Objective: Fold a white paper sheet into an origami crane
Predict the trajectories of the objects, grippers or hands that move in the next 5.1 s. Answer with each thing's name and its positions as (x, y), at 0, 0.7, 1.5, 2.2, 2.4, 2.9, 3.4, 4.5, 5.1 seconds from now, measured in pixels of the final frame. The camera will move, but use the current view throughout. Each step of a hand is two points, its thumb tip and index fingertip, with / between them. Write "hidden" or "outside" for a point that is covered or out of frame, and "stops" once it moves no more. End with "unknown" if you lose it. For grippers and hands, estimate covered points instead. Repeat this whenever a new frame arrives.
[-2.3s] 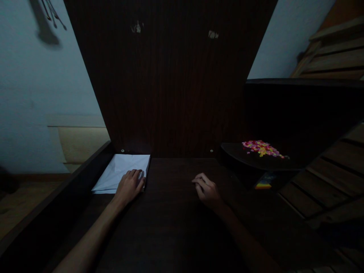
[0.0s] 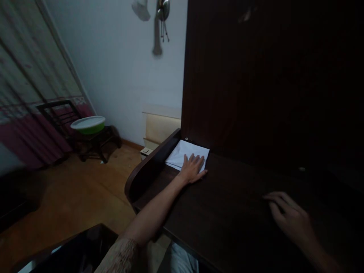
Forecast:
left hand: (207, 172)/(204, 157) (217, 179)/(219, 169) unknown
right hand: (268, 201)/(262, 199) (272, 206)/(263, 194) (248, 214)/(242, 195) unknown

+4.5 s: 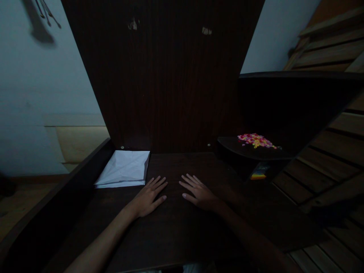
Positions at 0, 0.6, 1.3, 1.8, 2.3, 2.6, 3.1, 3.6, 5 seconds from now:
white square paper sheet: (125, 167) (125, 167) (125, 167) (140, 150) (165, 169) (168, 178) (172, 174) (173, 172) (175, 183)

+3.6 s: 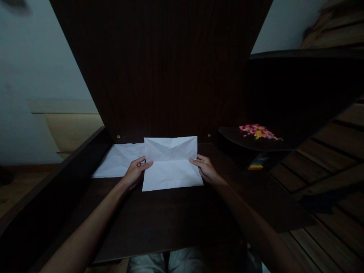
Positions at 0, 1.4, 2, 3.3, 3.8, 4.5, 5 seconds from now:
white square paper sheet: (172, 162) (174, 173) (168, 169) (173, 168) stops
left hand: (154, 163)/(154, 159) (161, 189)/(167, 176) (165, 161)/(169, 166) (167, 169)/(165, 157) (169, 182)/(168, 157) (165, 183)/(164, 152) (165, 185)/(164, 152)
right hand: (190, 161)/(188, 158) (191, 155)/(199, 146) (179, 162)/(181, 153) (179, 168)/(178, 158) (179, 174)/(178, 153) (183, 176)/(185, 146) (181, 177)/(181, 149)

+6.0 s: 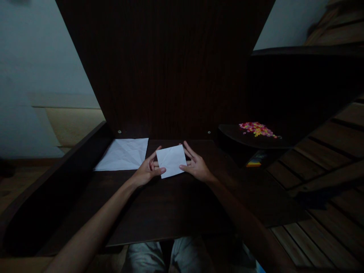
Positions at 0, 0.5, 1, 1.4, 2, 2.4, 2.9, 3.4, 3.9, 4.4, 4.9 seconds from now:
white square paper sheet: (172, 161) (171, 159) (171, 161) (174, 164) (176, 174) (176, 167) (179, 172) (179, 175) (178, 173) (178, 171) (179, 170)
left hand: (167, 170)/(160, 147) (165, 162)/(152, 141) (165, 161)/(165, 155) (163, 165)/(166, 160) (173, 180)/(177, 170) (177, 175)/(178, 172) (177, 181)/(180, 178) (176, 182)/(176, 183) (175, 181)/(174, 183) (175, 175)/(178, 176) (174, 176)/(179, 173)
right hand: (181, 168)/(185, 142) (180, 163)/(179, 154) (181, 161)/(179, 156) (185, 158)/(181, 157) (181, 161)/(174, 157) (172, 170)/(167, 163) (179, 158)/(174, 159) (180, 158)/(175, 158) (176, 167)/(171, 164) (180, 159)/(175, 160) (184, 154)/(179, 155)

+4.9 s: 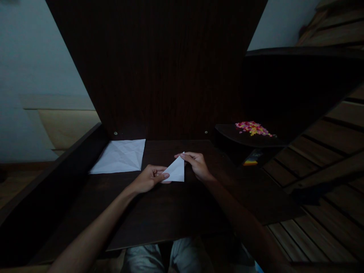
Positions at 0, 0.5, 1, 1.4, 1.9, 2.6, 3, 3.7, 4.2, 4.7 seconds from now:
white square paper sheet: (176, 171) (179, 167) (171, 163) (169, 161) (170, 162) (171, 161) (170, 160) (170, 160) (169, 156) (166, 152)
left hand: (171, 177)/(176, 174) (170, 174)/(172, 176) (170, 168)/(169, 174) (169, 168)/(168, 173) (170, 172)/(169, 157) (173, 178)/(168, 151) (172, 179)/(166, 150) (170, 179)/(169, 152) (169, 168)/(168, 159) (161, 159)/(159, 160)
right hand: (181, 154)/(176, 156) (184, 152)/(179, 155) (173, 166)/(172, 167) (175, 160)/(174, 165) (176, 159)/(177, 164) (178, 158)/(177, 160) (177, 159)/(176, 162) (176, 160)/(178, 164) (173, 162)/(176, 161) (177, 159)/(177, 162)

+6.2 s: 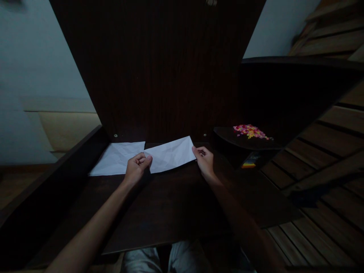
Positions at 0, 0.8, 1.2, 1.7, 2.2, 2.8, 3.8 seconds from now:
white square paper sheet: (170, 155) (172, 165) (169, 149) (168, 158) (170, 158) (167, 157) (168, 153)
left hand: (153, 157)/(146, 164) (162, 166)/(154, 172) (150, 156)/(142, 165) (156, 161)/(154, 155) (155, 161)/(152, 154) (158, 161)/(154, 156) (158, 161)/(155, 159)
right hand: (193, 148)/(196, 152) (178, 159)/(176, 159) (189, 151)/(186, 151) (186, 154)/(185, 156) (185, 156)/(184, 156) (181, 157)/(181, 157) (178, 162)/(179, 157)

